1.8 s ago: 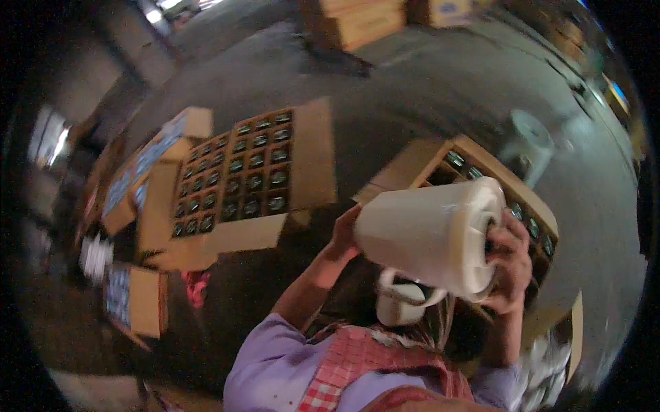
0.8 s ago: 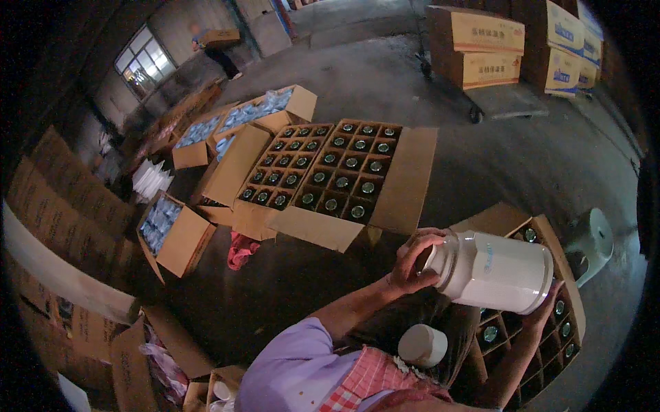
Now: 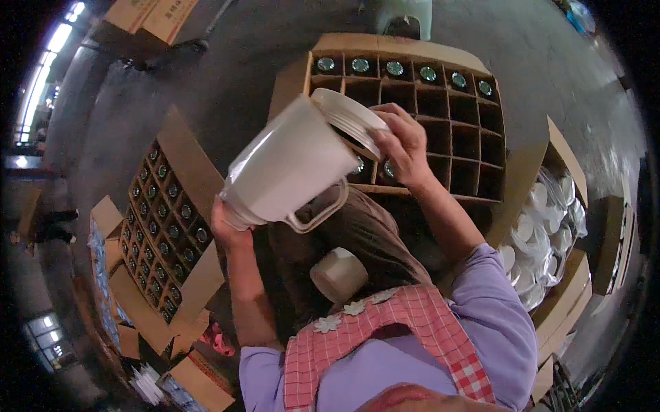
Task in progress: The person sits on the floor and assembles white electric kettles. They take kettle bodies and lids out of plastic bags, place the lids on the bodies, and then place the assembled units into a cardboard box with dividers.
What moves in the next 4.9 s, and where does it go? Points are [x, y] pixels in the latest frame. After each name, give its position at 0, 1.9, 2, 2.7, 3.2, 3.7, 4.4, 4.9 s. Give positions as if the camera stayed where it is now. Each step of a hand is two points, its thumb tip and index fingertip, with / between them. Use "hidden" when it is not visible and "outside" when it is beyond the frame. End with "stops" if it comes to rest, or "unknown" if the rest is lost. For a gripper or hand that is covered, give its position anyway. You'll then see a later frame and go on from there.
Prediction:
white kettle body with handle: [289, 165] [325, 245] [326, 241] [350, 228] [386, 226] [418, 225] [394, 214] [347, 197]
white ring-shaped kettle base: [351, 119] [447, 134] stops
silver glass liner: [391, 169] [405, 278] [412, 274] [404, 238] hidden hidden hidden [396, 191]
left hand: [217, 201]/[226, 187] [249, 218]/[268, 198] [252, 219]/[269, 200] [266, 203]/[280, 195] [311, 236]/[297, 183] [382, 256]/[359, 183] [338, 254]/[314, 194] [256, 210]/[271, 188]
right hand: [379, 128]/[374, 114] [405, 167]/[405, 165] [416, 170]/[416, 168] [423, 271]/[434, 223] [436, 232]/[431, 206] [463, 218]/[444, 194] [430, 205]/[421, 191] [403, 229]/[419, 164]

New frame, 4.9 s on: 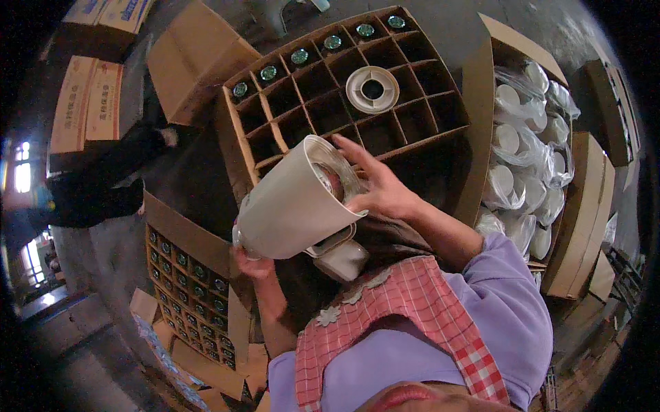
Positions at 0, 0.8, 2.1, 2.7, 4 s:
white kettle body with handle: [294, 204] [284, 193] [284, 199] [313, 188] [310, 185]
white ring-shaped kettle base: [372, 90] [370, 91] [309, 166] [348, 105] [353, 103]
silver glass liner: [326, 180] [310, 165] hidden hidden hidden
left hand: [235, 247]/[239, 224] [226, 229]/[232, 206] [255, 226]/[262, 199] [258, 233]/[241, 219] [261, 221]/[250, 211]
right hand: [343, 214]/[337, 142] [378, 120]/[375, 97] [363, 235]/[335, 167] [354, 85]/[335, 111] [383, 118]/[371, 126]

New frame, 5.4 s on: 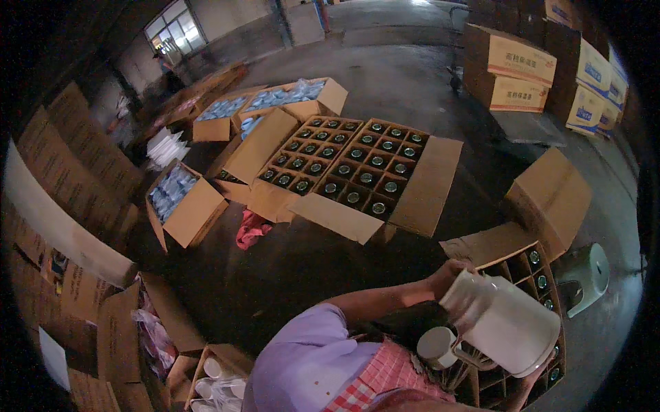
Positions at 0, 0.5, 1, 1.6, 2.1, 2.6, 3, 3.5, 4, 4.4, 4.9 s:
white kettle body with handle: [502, 321] [498, 315] [492, 316] [497, 314] [509, 322] [475, 342] [474, 283] [430, 248] [449, 248] [440, 230] [458, 262]
white ring-shaped kettle base: [547, 355] [545, 341] [540, 346] [549, 340] [557, 311] [508, 305] [501, 219] [428, 195] [441, 209] [446, 161] [498, 196]
white cup lid: [438, 347] [438, 347] [438, 347] [438, 347] [438, 347] [438, 347] [438, 347] [422, 346] [469, 303] [443, 308] [423, 343]
left hand: [476, 287]/[482, 281] [465, 284]/[469, 284] [463, 285]/[465, 286] [465, 285]/[468, 279] [471, 321]/[486, 308] [465, 325]/[483, 281] [433, 273]/[437, 270] [394, 239]/[408, 236] [418, 251]/[432, 249] [409, 239]/[409, 222] [435, 250]/[438, 242]
right hand: [536, 349]/[544, 338] [536, 348]/[544, 332] [543, 344]/[545, 333] [544, 333]/[543, 324] [553, 329]/[551, 321] [545, 300]/[538, 301] [559, 270]/[561, 260] [416, 361]/[432, 327] [447, 330]/[494, 307] [481, 320]/[460, 305] [469, 350]/[437, 326]

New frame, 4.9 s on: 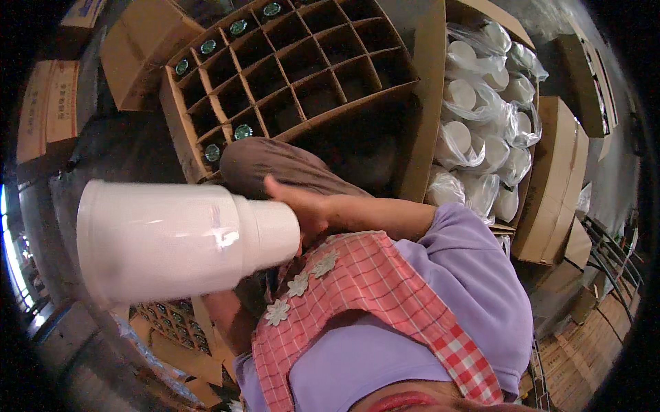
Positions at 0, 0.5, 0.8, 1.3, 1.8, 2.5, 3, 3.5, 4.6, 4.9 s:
white kettle body with handle: [165, 242] [167, 200] [165, 205] [224, 212] [224, 215] [233, 202] [233, 202] [233, 202] [233, 202] [265, 181]
white ring-shaped kettle base: [89, 242] [99, 201] [96, 204] [181, 184] [183, 179] [177, 175] [177, 175] [177, 175] hidden hidden
white cup lid: [272, 234] [269, 196] [266, 206] [289, 250] [288, 260] [295, 248] [299, 241] hidden hidden hidden
clear plastic bag: hidden hidden hidden hidden [233, 107] [141, 149] [194, 141] [174, 169] [236, 184] [260, 180]
left hand: [173, 248]/[170, 234] [199, 214]/[184, 206] [175, 234]/[173, 216] [189, 243]/[193, 230] [161, 194]/[177, 183] [169, 144]/[140, 144] [173, 185]/[169, 181] [152, 155]/[155, 156] [286, 291]/[289, 279] [274, 324]/[269, 317]
right hand: [267, 179]/[248, 223] [288, 185]/[278, 213] [288, 164]/[257, 213] [369, 171]/[367, 158] [218, 71]/[217, 73] [168, 148]/[166, 138] [213, 99]/[209, 108] [178, 130]/[159, 119] [330, 202]/[320, 200] [233, 225]/[222, 229]

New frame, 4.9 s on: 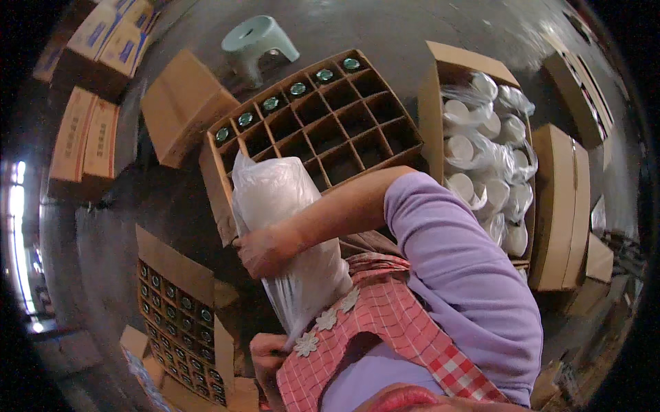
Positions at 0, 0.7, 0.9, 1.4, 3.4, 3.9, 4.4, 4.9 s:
white kettle body with handle: [291, 232] [416, 114] [474, 72] [436, 85] hidden hidden hidden hidden
white cup lid: hidden [399, 113] [465, 73] [431, 83] hidden hidden hidden hidden
clear plastic bag: [287, 232] [419, 111] [483, 71] [436, 84] hidden hidden hidden hidden
white kettle body with handle: hidden hidden hidden hidden [340, 214] [309, 232] [272, 230] [219, 225]
clear plastic bag: hidden hidden hidden hidden [360, 157] [323, 216] stops
white cup lid: hidden hidden hidden hidden hidden [299, 299] [284, 291] [284, 291]
white ring-shaped kettle base: hidden hidden hidden hidden hidden [311, 184] [305, 152] [230, 158]
left hand: [296, 360]/[292, 354] [433, 154]/[432, 108] [392, 131]/[392, 100] [321, 174]/[316, 152] [311, 268]/[288, 225] [298, 268]/[277, 231] [293, 288]/[217, 279] [190, 294]/[185, 272]
right hand: [262, 271]/[251, 274] [464, 92]/[458, 90] [505, 81]/[501, 78] [455, 100]/[456, 99] [426, 101]/[421, 101] [351, 169]/[347, 160] [289, 136]/[294, 144] [228, 168]/[220, 161]

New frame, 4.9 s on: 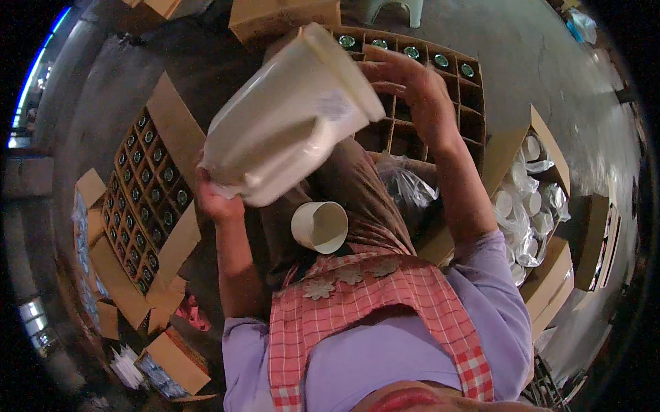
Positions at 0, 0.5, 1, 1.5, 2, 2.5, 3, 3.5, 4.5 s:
white kettle body with handle: [284, 124] [281, 111] [260, 119] [244, 136] [225, 151] [235, 149] [265, 186] [287, 173] [365, 136]
white ring-shaped kettle base: [345, 72] [338, 64] [352, 75] [388, 104] [388, 104] [388, 104] [388, 104] [388, 104] hidden
silver glass liner: [331, 130] [331, 130] [331, 130] [330, 136] [333, 133] [355, 150] [347, 226] [341, 182] [314, 144]
left hand: [203, 174]/[212, 148] [201, 161]/[198, 143] [205, 143]/[219, 138] [193, 164]/[207, 156] [179, 190]/[191, 176] [169, 182]/[182, 167] [196, 158]/[222, 143] [225, 147]/[246, 141] [343, 177]/[282, 95]
right hand: [387, 86]/[362, 70] [344, 70]/[335, 70] [367, 91]/[371, 77] [342, 145]/[332, 128] [339, 142]/[330, 122] [386, 104]/[348, 50] [328, 128]/[333, 129] [306, 99]/[307, 95] [417, 141]/[386, 125]

